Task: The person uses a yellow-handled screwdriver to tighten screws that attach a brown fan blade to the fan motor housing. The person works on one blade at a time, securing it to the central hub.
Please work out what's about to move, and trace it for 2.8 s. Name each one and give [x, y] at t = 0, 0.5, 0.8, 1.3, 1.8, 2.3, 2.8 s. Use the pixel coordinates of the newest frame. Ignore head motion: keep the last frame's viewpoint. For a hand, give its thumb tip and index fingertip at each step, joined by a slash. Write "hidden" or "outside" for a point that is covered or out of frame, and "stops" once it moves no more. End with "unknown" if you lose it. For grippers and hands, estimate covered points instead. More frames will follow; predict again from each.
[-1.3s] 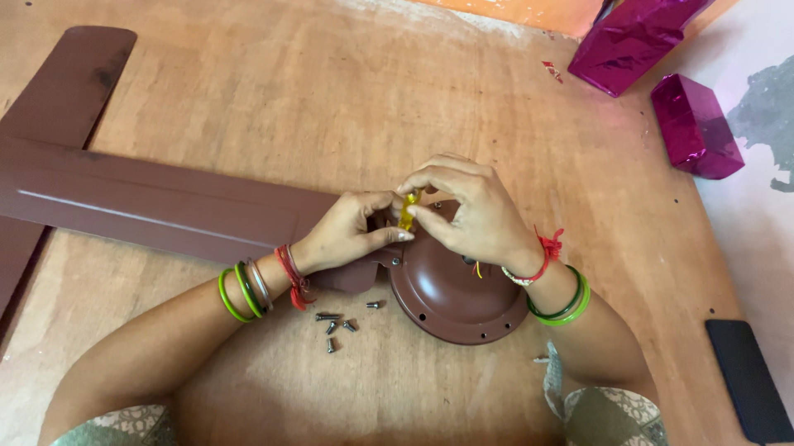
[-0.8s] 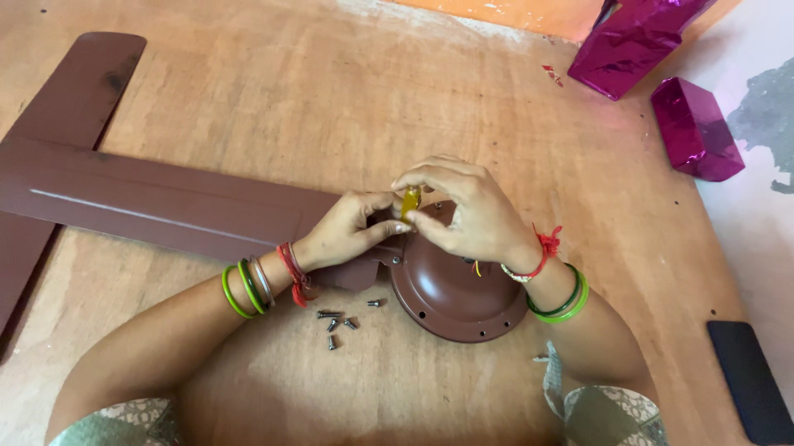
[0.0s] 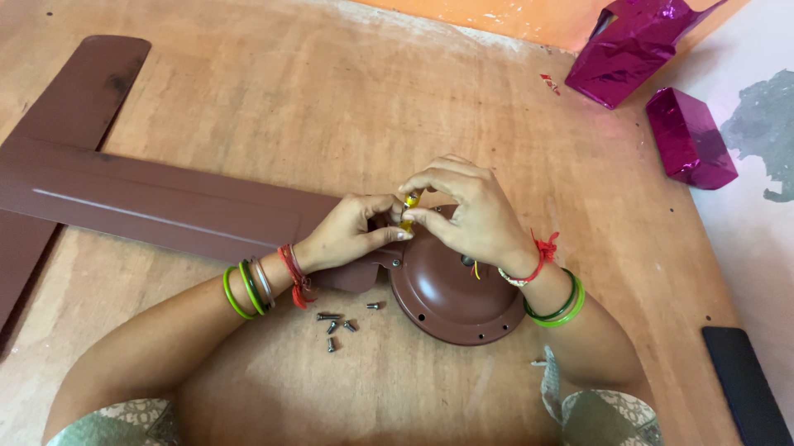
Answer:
left hand: [404, 235]/[407, 226] [401, 231]/[412, 220] [402, 234]/[413, 219] [404, 229]/[413, 216] [401, 227]/[414, 206] [401, 229]/[415, 212] [403, 236]/[406, 224]
right hand: [413, 213]/[406, 193] [419, 212]/[405, 195] [417, 212]/[404, 194] [414, 210]/[408, 189] [415, 198]/[420, 179] [414, 198]/[419, 179] [416, 207]/[409, 189]

